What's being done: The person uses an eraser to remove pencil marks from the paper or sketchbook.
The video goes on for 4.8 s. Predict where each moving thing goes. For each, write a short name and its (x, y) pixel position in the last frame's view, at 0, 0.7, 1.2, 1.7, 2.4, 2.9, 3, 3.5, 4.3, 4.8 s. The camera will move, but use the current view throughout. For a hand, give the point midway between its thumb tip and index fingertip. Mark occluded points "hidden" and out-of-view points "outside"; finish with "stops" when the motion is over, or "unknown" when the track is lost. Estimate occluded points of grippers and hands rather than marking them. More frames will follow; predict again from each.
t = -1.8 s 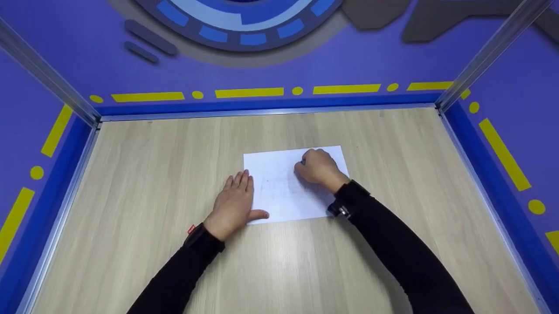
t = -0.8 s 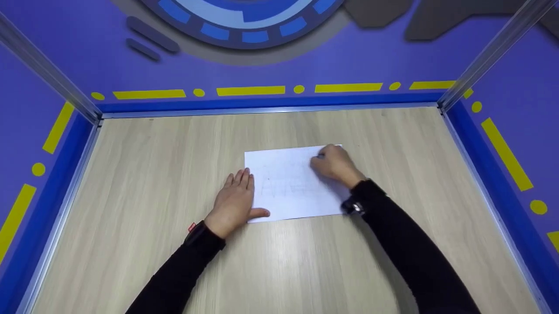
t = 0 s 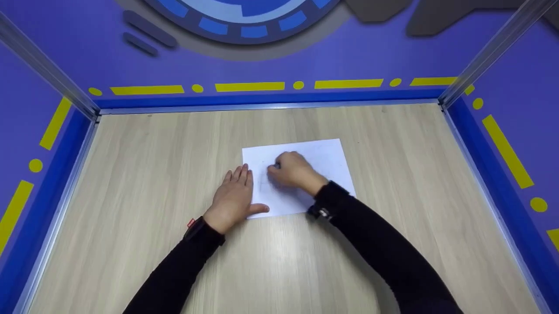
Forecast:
small blue eraser: (277, 165) (325, 160) (308, 165) (268, 167) (338, 164) (261, 172) (263, 171) (344, 167) (261, 175) (335, 168)
right hand: (278, 175) (324, 170) (309, 174) (274, 175) (336, 174) (266, 180) (269, 180) (341, 177) (268, 183) (333, 178)

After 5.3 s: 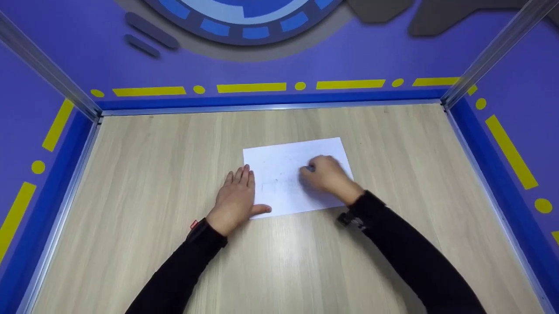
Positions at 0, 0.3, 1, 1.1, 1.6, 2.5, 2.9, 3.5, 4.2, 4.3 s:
small blue eraser: (310, 168) (262, 175) (344, 165) (338, 164) (268, 175) (324, 173) (263, 179) (350, 172) (266, 171) (265, 171)
right hand: (310, 177) (267, 183) (346, 174) (337, 173) (273, 185) (324, 181) (269, 187) (350, 181) (269, 180) (267, 180)

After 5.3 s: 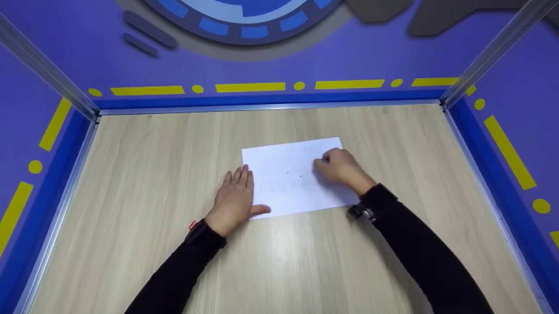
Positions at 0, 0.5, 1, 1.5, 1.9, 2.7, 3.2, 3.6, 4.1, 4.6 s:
small blue eraser: (325, 160) (263, 166) (307, 162) (346, 160) (305, 161) (261, 165) (329, 158) (343, 160) (296, 161) (277, 164)
right hand: (325, 168) (267, 176) (310, 173) (351, 168) (307, 169) (265, 172) (333, 168) (348, 169) (298, 170) (281, 173)

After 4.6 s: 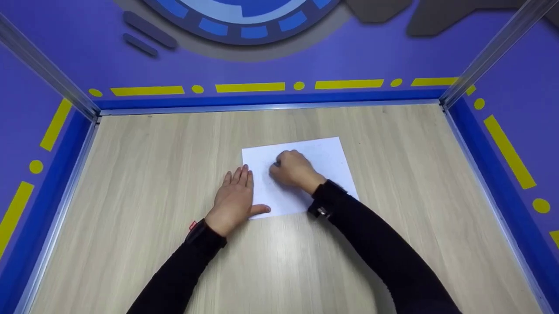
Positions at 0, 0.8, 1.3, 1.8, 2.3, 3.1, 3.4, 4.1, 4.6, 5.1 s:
small blue eraser: (277, 164) (340, 158) (270, 174) (291, 174) (341, 171) (263, 178) (289, 176) (343, 173) (274, 179) (282, 176)
right hand: (281, 173) (342, 166) (273, 184) (294, 184) (345, 179) (265, 188) (293, 187) (344, 182) (278, 190) (287, 188)

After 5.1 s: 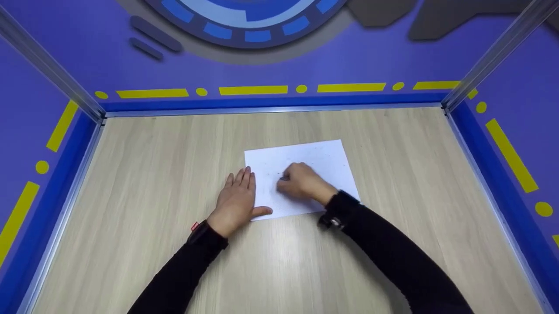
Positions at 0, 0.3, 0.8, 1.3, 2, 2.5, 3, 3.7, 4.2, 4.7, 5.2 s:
small blue eraser: (285, 178) (330, 177) (343, 177) (272, 181) (302, 178) (339, 176) (268, 183) (347, 177) (307, 182) (294, 183) (353, 182)
right hand: (289, 190) (334, 188) (343, 186) (275, 193) (307, 190) (340, 186) (273, 195) (347, 189) (309, 193) (299, 196) (356, 192)

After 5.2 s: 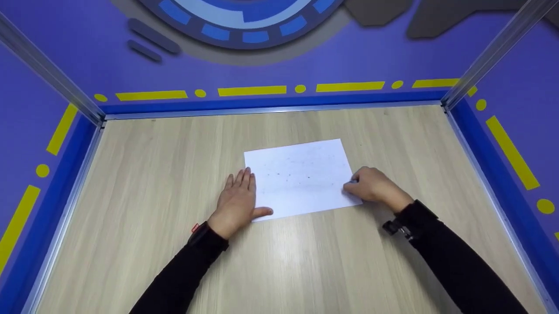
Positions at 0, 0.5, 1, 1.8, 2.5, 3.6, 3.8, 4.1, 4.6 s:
small blue eraser: (353, 181) (303, 184) (298, 184) (319, 180) (306, 177) (268, 184) (266, 183) (294, 180) (355, 175)
right hand: (356, 192) (308, 194) (304, 196) (322, 188) (310, 189) (273, 194) (269, 196) (299, 191) (357, 186)

